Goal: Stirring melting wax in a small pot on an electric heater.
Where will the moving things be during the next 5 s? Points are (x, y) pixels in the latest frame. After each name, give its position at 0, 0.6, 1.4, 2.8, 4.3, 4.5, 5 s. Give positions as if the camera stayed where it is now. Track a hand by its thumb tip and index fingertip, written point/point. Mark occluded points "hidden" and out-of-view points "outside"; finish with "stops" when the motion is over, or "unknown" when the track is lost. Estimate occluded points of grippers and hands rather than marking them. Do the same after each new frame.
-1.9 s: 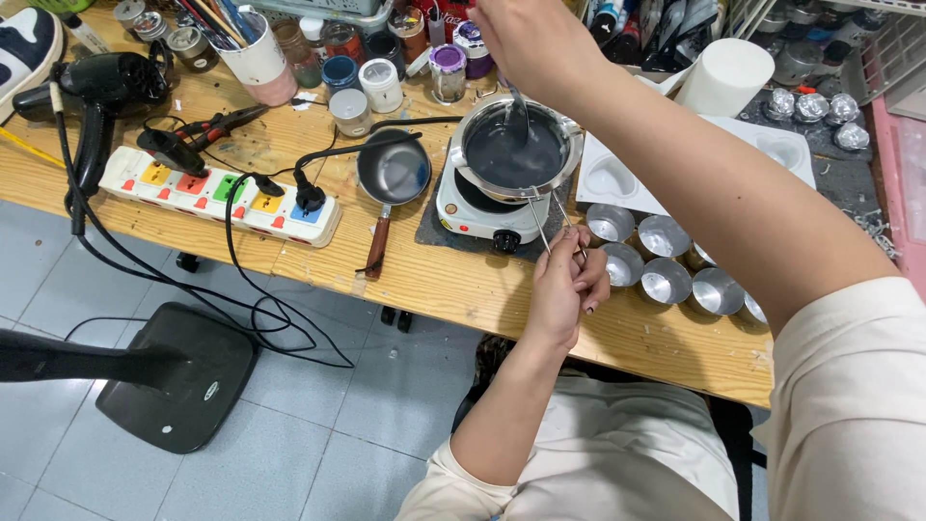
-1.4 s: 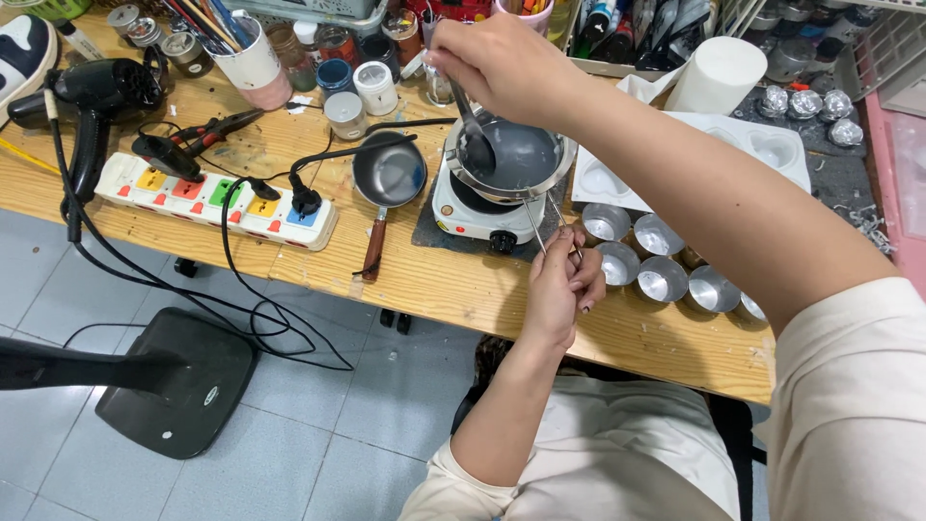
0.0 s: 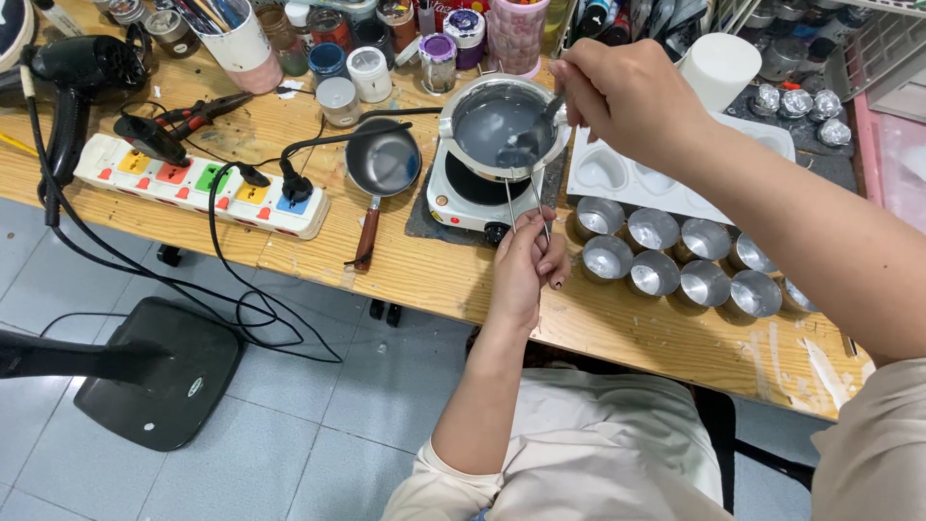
metal spoon: (541, 127) (548, 126) (543, 92) (577, 102) (612, 89) (583, 88) (561, 117)
left hand: (535, 217)/(556, 218) (533, 217)/(555, 219) (532, 217)/(553, 223) (526, 216)/(549, 221) (522, 213)/(545, 223) (523, 214)/(547, 222) (491, 209)/(523, 214)
right hand: (555, 70)/(573, 89) (584, 105)/(591, 99) (581, 83)/(588, 76) (643, 60)/(637, 76) (706, 75)/(688, 84) (661, 80)/(646, 88) (582, 74)/(575, 94)

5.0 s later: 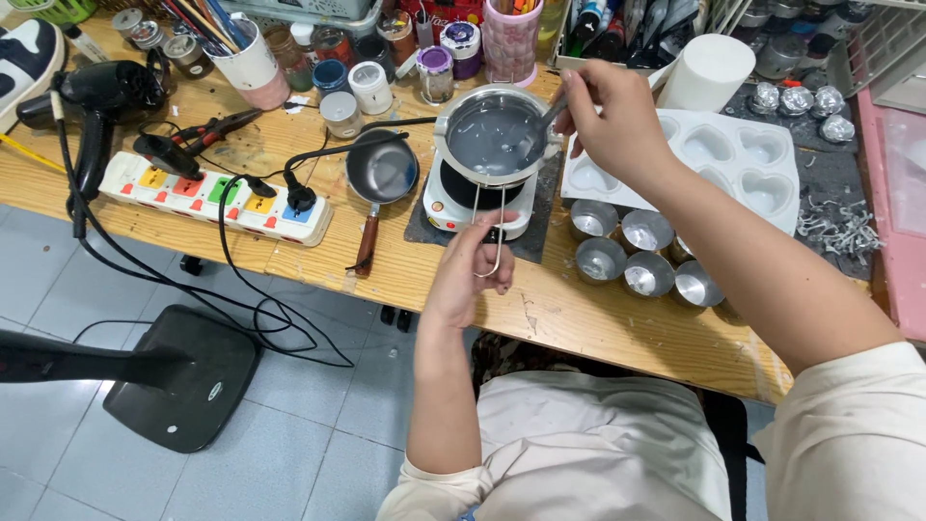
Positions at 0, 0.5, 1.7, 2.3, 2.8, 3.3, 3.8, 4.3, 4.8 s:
metal spoon: (548, 122) (519, 88) (510, 114) (462, 98) (465, 105) (468, 111) (488, 140) (512, 139) (514, 141)
left hand: (482, 214)/(515, 218) (389, 206)/(400, 198) (384, 194)/(395, 186) (396, 202)/(402, 192) (395, 199)/(401, 190) (395, 199)/(400, 188) (398, 198)/(398, 185) (431, 176)/(421, 159) (431, 170)/(426, 161)
right hand: (566, 79)/(561, 99) (529, 24)/(539, 35) (508, 65)/(514, 70) (448, 57)/(455, 56) (470, 132)/(459, 132) (474, 103)/(473, 93) (504, 129)/(503, 121) (546, 122)/(536, 119) (546, 123)/(539, 122)

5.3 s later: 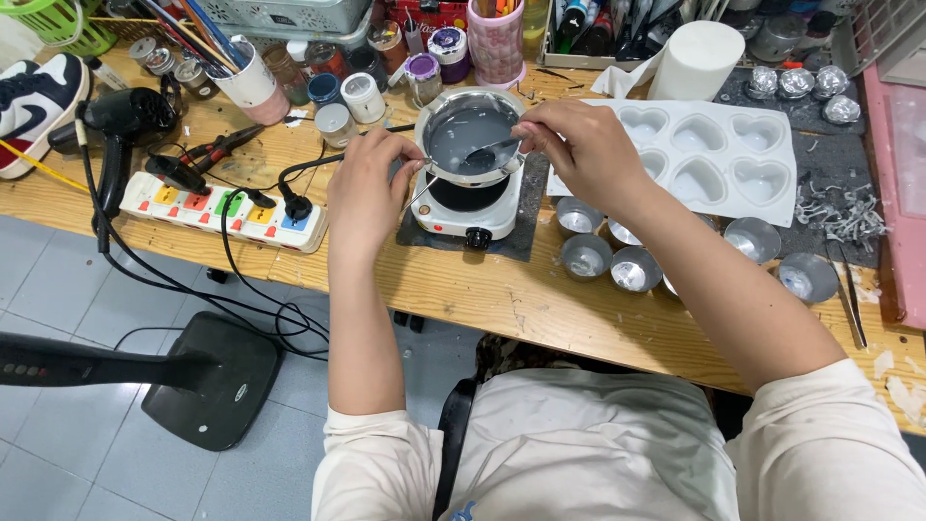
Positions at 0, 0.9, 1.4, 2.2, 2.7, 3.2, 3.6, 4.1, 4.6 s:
steel melting pot with wire handle: (472, 136) (461, 131) (461, 131) (461, 131) (461, 131) (461, 131) (471, 161) (471, 155) (482, 156)
metal spoon: (496, 148) (483, 165) (497, 155) (520, 109) (546, 84) (532, 134) (497, 131) (456, 126) (432, 135)
left hand: (419, 165)/(414, 160) (474, 91)/(470, 79) (828, 131)/(832, 127) (825, 141)/(829, 140) (846, 143)/(845, 128) (427, 217)/(400, 193) (434, 263)/(394, 224) (451, 267)/(421, 225) (462, 264)/(433, 223)
right hand: (526, 130)/(521, 128) (494, 182)/(494, 167) (523, 152)/(519, 138) (548, 123)/(539, 108) (577, 107)/(571, 90) (541, 126)/(534, 122) (487, 97)/(502, 104) (430, 49)/(445, 49) (420, 79)/(429, 82)

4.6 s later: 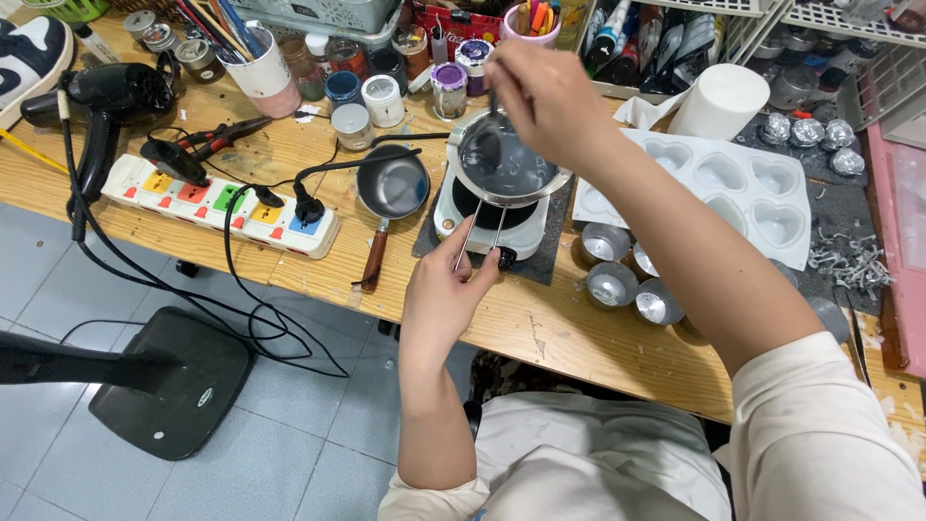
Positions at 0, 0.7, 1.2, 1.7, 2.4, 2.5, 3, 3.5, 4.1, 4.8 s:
metal spoon: (491, 130) (497, 118) (508, 134) (487, 121) (501, 160) (520, 145) (496, 134) (474, 125) (547, 118) (593, 121)
left hand: (500, 259)/(470, 217) (494, 260)/(468, 211) (491, 259)/(463, 214) (492, 262)/(468, 211) (493, 260)/(466, 213) (499, 259)/(470, 214) (536, 267)/(495, 213) (536, 269)/(495, 213) (521, 259)/(487, 211) (513, 253)/(482, 212)
right hand: (487, 75)/(495, 79) (464, 46)/(482, 47) (486, 84)/(495, 81) (472, 72)/(480, 67) (506, 128)/(502, 121) (524, 105)/(522, 100) unknown

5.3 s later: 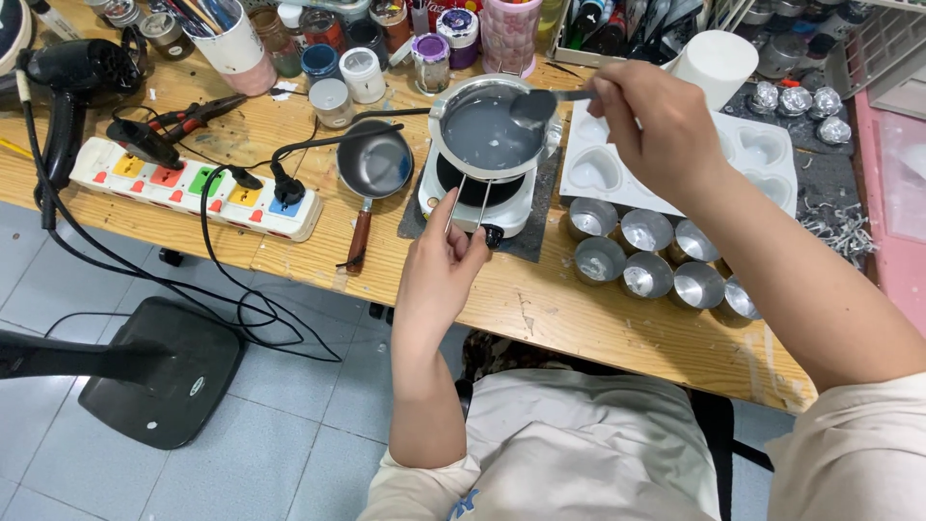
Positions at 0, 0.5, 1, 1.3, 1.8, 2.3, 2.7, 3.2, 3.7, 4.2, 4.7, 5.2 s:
steel melting pot with wire handle: (493, 127) (497, 127) (493, 129) (484, 132) (480, 136) (473, 131) (471, 128) (468, 125) (466, 124) (460, 123) (456, 123) (454, 130)
metal spoon: (557, 100) (537, 129) (544, 101) (540, 127) (506, 138) (522, 116) (505, 132) (516, 95) (511, 129) (497, 114) (507, 119) (488, 126)
left hand: (484, 238)/(454, 191) (484, 239)/(456, 191) (458, 229)/(428, 190) (427, 216)/(391, 188) (405, 201)/(388, 193) (376, 181)/(361, 177) (367, 171)/(362, 173) (401, 177)/(378, 182) (419, 195)/(391, 189) (419, 201)/(390, 191) (419, 200)/(391, 190) (423, 214)/(400, 204)
right hand: (602, 85)/(598, 85) (584, 88)/(567, 105) (614, 70)/(597, 78) (561, 98)/(557, 106) (572, 100)/(551, 115) (543, 107)/(536, 106) (554, 97)/(534, 109) (576, 77)/(558, 80) (536, 102)/(526, 115) (557, 83)/(536, 93) (517, 112)/(518, 110) (538, 95)/(519, 107)

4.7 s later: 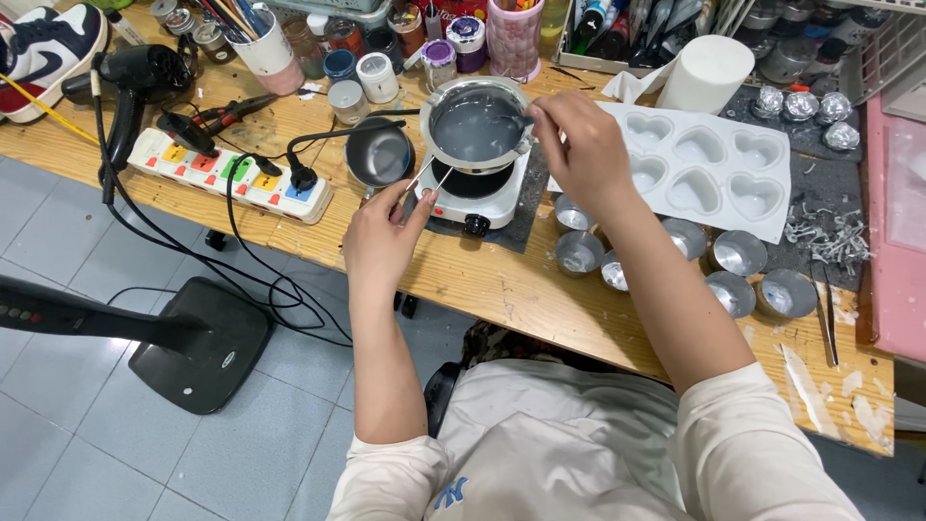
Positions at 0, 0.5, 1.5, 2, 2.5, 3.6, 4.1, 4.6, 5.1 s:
metal spoon: (522, 122) (507, 128) (528, 130) (521, 104) (498, 157) (514, 136) (515, 122) (520, 101) (513, 141)
left hand: (438, 198)/(413, 189) (441, 211)/(420, 202) (444, 218)/(421, 196) (445, 220)/(422, 198) (446, 220)/(423, 200) stops
right hand: (532, 114)/(533, 112) (556, 99)/(537, 110) (544, 107)/(535, 113) (579, 85)/(560, 86) (523, 154)/(517, 146) (556, 112)/(537, 118) (577, 95)/(557, 102) (572, 97)/(558, 92) (553, 119)/(536, 126)

